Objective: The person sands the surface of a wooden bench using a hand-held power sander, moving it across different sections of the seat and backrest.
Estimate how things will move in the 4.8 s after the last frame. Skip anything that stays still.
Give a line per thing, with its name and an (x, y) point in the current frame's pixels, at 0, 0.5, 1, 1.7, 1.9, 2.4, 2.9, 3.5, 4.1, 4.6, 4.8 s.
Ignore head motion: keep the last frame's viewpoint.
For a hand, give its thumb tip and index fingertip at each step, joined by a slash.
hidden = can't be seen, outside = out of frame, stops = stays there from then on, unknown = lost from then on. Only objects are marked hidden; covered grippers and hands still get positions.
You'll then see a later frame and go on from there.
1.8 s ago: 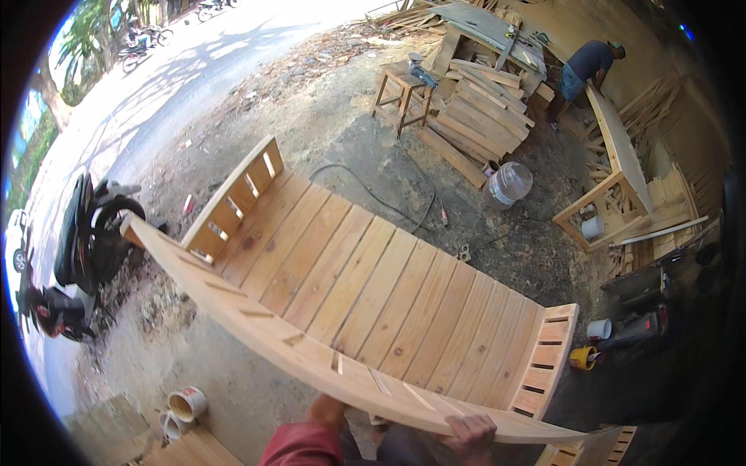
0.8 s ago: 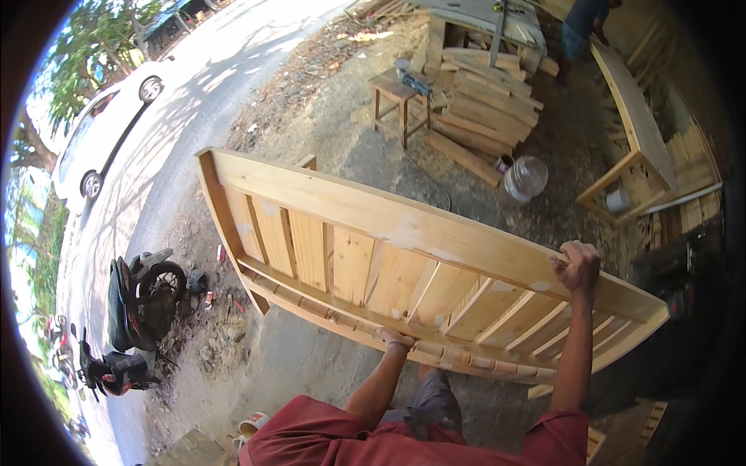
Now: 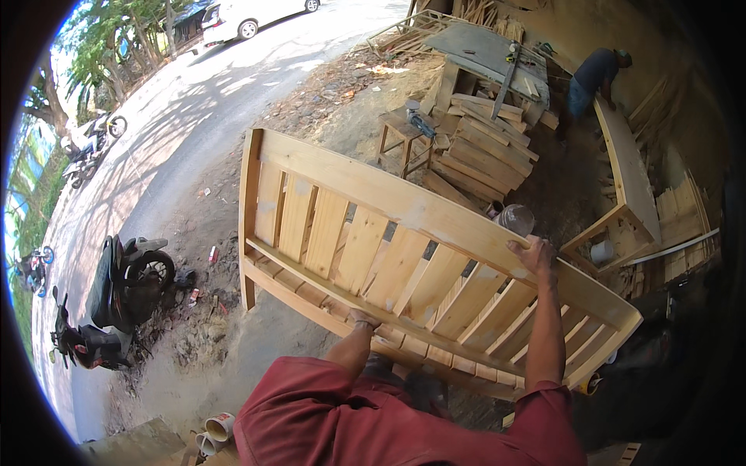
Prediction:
large slatted wooden bench: (408, 268) (403, 272) (399, 289) (406, 312) (406, 310) (398, 310) (396, 304) (399, 315) (449, 320) (435, 315) (417, 307)
left hand: (349, 299)/(368, 292) (348, 297)/(370, 289) (341, 299)/(363, 289) (332, 318)/(353, 315) (328, 314)/(351, 311) (332, 324)/(352, 311) (362, 341)/(364, 340) (384, 354)/(377, 349) (388, 350)/(380, 346) (387, 351)/(378, 348) (391, 347)/(383, 344)
right hand: (507, 246)/(524, 248) (512, 244)/(531, 247) (502, 236)/(526, 243) (480, 235)/(506, 249) (480, 232)/(505, 247) (468, 226)/(489, 239) (477, 231)/(493, 238) (475, 233)/(492, 235) (482, 228)/(490, 238) (483, 233)/(497, 235) (489, 241)/(502, 234)

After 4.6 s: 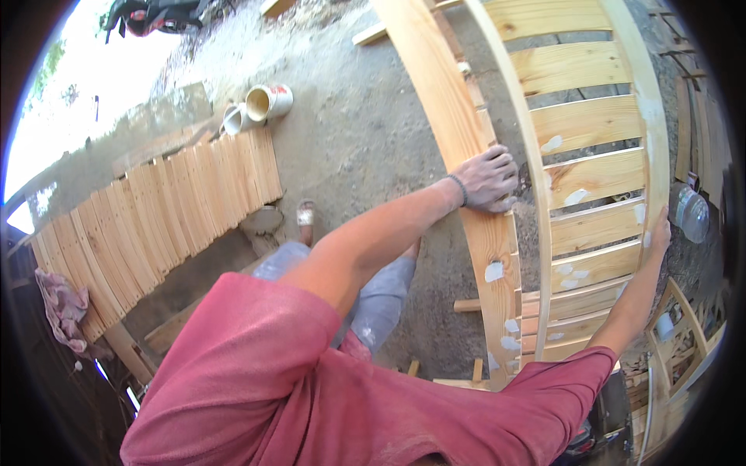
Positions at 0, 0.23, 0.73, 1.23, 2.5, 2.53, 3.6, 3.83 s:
large slatted wooden bench: (554, 186) (548, 160) (538, 162) (473, 181) stops
left hand: (513, 202)/(506, 184) (523, 202)/(517, 188) (510, 189)/(505, 182) (464, 186)/(487, 173) (454, 352)/(467, 341) (456, 354)/(469, 342) (509, 341)/(508, 337) (532, 333)/(531, 331)
right hand: (665, 205)/(662, 217) (660, 217)/(666, 226) (550, 287)/(563, 290) (312, 314)/(317, 315) (370, 381)/(370, 377) (374, 383)/(374, 379) (552, 392)/(551, 387) (576, 375)/(575, 370)

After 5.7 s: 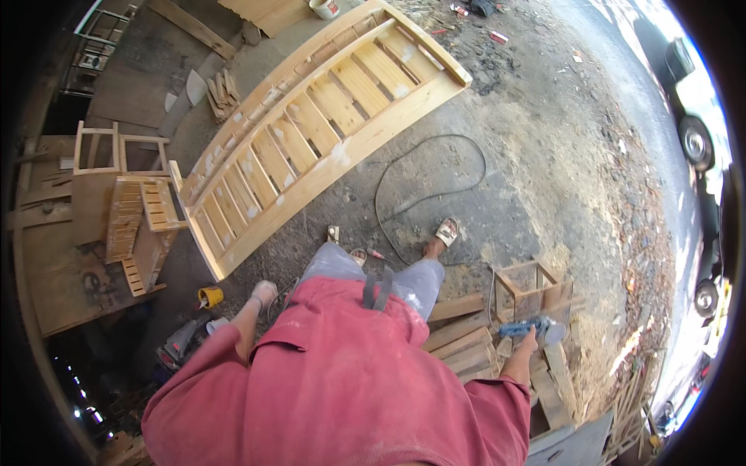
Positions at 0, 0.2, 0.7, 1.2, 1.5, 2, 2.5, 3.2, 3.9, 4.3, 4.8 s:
blue corded disc sander: (530, 329) (531, 330) (525, 331) (529, 327) (522, 263) (522, 158) (453, 90) (444, 95) (439, 58) (406, 27) (455, 78)
left hand: (273, 294)/(272, 294) (281, 310)/(279, 313) (272, 286)/(273, 288) (284, 259)/(284, 264) (455, 221)/(446, 207) (508, 196)/(524, 201) (434, 146)/(430, 123) (360, 75)/(354, 59) (344, 63)/(329, 42) stops
right hand: (530, 322)/(527, 338) (534, 311)/(530, 323) (529, 313)/(521, 324) (532, 311)/(524, 319) (521, 248)/(521, 246) (557, 141)/(511, 115) (477, 72)/(457, 74) (437, 88)/(466, 94) (432, 51)/(460, 52) (398, 21)/(425, 16) (451, 69)/(481, 74)

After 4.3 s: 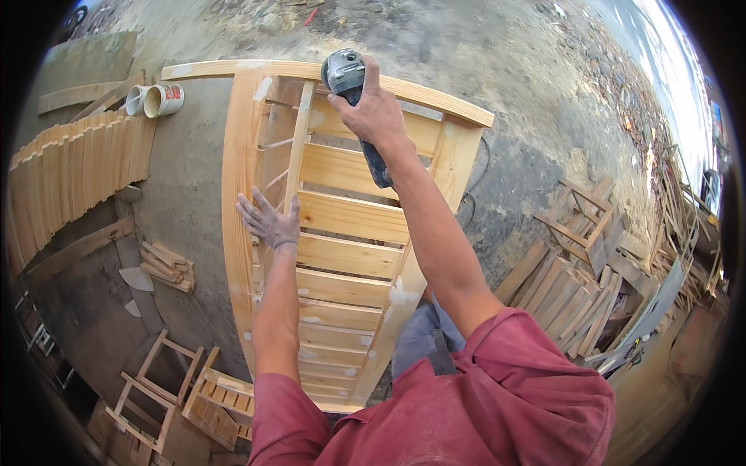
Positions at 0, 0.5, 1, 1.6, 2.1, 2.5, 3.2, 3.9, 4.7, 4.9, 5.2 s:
blue corded disc sander: (359, 105) (484, 148) (399, 111) (286, 78) (272, 169) (282, 113) (238, 189) (235, 72) (187, 70) (213, 70) (257, 74)
left hand: (295, 198)/(252, 188) (293, 197)/(250, 189) (299, 197)/(256, 188) (306, 196)/(261, 186) (266, 219)/(229, 225) (252, 232)/(225, 234) (253, 233)/(225, 240) (256, 231)/(229, 236) stops
right hand: (338, 102)/(369, 60) (473, 137)/(510, 119) (380, 107)/(419, 72) (264, 86)/(285, 35) (278, 188)/(260, 143) (279, 131)/(268, 82) (251, 199)/(226, 161) (209, 83)/(230, 33) (160, 85)/(173, 39) (184, 81)/(198, 35) (234, 83)/(254, 34)

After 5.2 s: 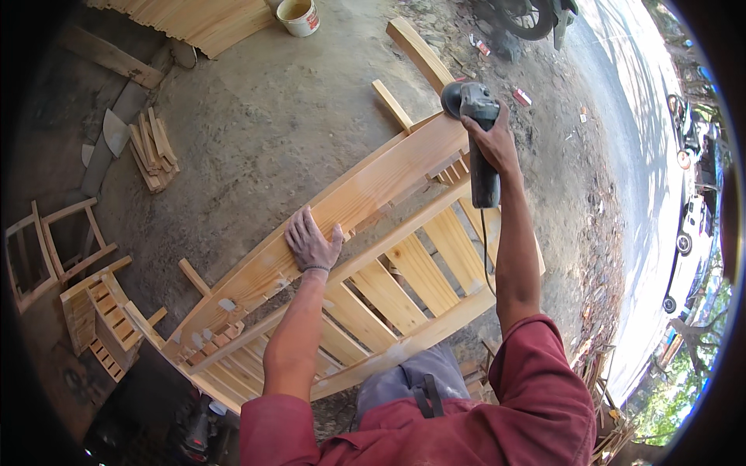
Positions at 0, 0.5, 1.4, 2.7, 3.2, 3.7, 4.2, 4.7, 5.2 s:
blue corded disc sander: (479, 130) (472, 144) (492, 155) (406, 18) (459, 83) (476, 52) (453, 57) (538, 230) (545, 306)
left hand: (335, 226)/(306, 206) (334, 225)/(305, 206) (335, 222)/(305, 200) (360, 188)/(334, 177) (358, 188)/(335, 177) (357, 190)/(334, 179) (355, 188)/(334, 179) (350, 183)/(331, 176) (356, 183)/(333, 167)
right hand: (466, 118)/(499, 101) (454, 139)/(488, 118) (475, 154)/(500, 122) (416, 35)/(384, 3) (478, 97)/(443, 67) (457, 22)/(459, 22) (434, 21)/(432, 28) (539, 207)/(546, 199) (553, 292)/(558, 289)

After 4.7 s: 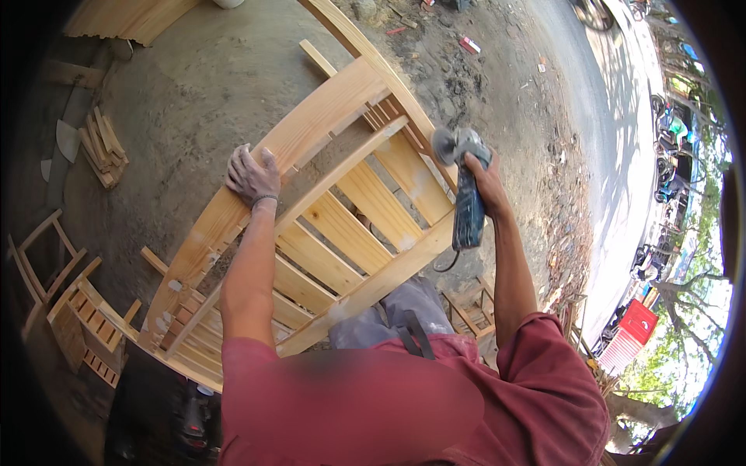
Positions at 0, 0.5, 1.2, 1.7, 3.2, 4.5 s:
blue corded disc sander: (469, 181) (492, 259) (445, 220) (412, 140) (509, 246) (432, 112)
left hand: (263, 149)/(245, 146) (269, 149)/(244, 137) (297, 208)/(283, 191) (301, 211)/(286, 202) (294, 200)/(278, 190) (300, 207)/(281, 197)
right hand: (466, 156)/(480, 147) (499, 246)/(507, 242) (438, 215)/(472, 206) (398, 123)/(441, 107) (506, 252)/(485, 240) (454, 128)/(420, 92)

